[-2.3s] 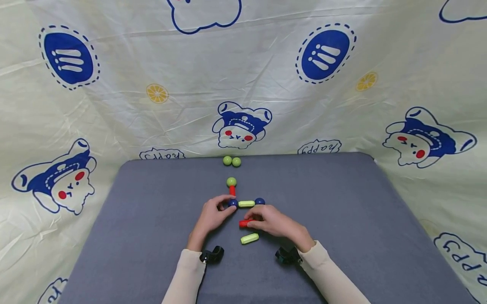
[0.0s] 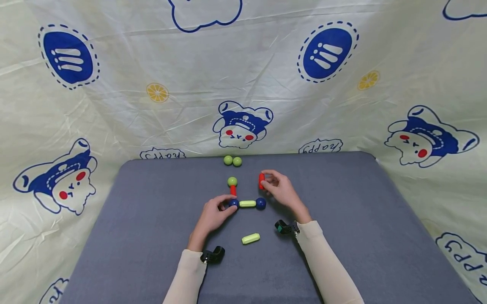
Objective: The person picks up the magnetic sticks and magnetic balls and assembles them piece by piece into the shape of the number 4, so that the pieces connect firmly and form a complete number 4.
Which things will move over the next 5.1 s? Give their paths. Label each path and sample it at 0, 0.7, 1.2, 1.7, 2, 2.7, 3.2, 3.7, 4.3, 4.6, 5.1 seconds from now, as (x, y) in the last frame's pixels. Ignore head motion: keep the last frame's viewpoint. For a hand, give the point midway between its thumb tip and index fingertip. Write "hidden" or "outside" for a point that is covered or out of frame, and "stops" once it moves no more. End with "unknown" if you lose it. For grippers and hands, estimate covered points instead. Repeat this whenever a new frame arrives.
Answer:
red magnetic stick: (262, 181) (259, 188) stops
right hand: (269, 178) (267, 183) (266, 186) (266, 187) (267, 186) (264, 176) (254, 162) (251, 159) (246, 159) (245, 160) (250, 163)

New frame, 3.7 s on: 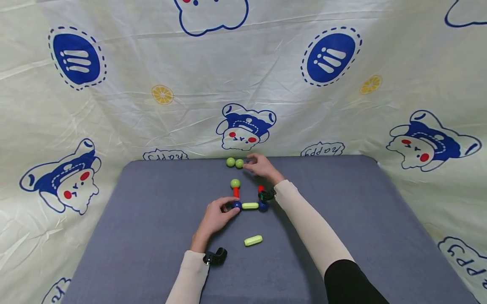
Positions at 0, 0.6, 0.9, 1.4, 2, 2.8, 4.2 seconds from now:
green magnetic ball: (240, 164) (240, 164) (240, 164) (244, 166) (257, 171) (261, 181) (260, 182)
right hand: (253, 161) (248, 161) (248, 163) (253, 165) (265, 170) (270, 178) (268, 181)

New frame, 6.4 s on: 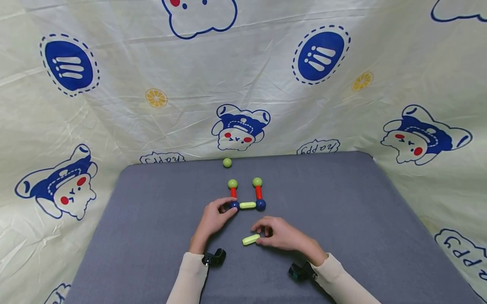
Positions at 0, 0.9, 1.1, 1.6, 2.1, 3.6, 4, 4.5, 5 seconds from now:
light green magnetic stick: (251, 239) (252, 236) (254, 235) (262, 225) (270, 219) (270, 213) (270, 214) (266, 215) (263, 217)
right hand: (262, 235) (262, 237) (264, 235) (272, 226) (281, 221) (281, 214) (281, 215) (276, 219) (274, 220)

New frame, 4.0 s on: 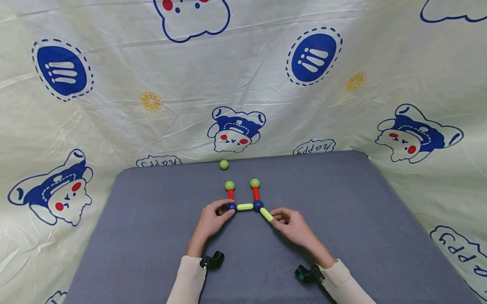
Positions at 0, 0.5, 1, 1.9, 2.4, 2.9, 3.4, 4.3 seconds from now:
left hand: (243, 205) (243, 205) (243, 205) (243, 205) (243, 205) (243, 205) (232, 194) (232, 165)
right hand: (278, 216) (273, 220) (271, 221) (268, 201) stops

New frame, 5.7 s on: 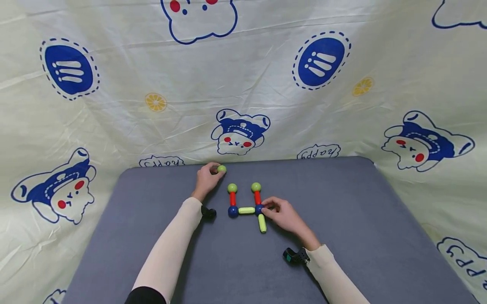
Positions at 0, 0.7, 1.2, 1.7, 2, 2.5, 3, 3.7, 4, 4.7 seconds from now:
green magnetic ball: (221, 170) (214, 175) (218, 185) (230, 201) (240, 214) (251, 226) (257, 233) (262, 239) stops
left hand: (231, 168) (224, 174) (228, 184) (238, 200) (250, 212) (261, 225) (265, 231) (270, 237) stops

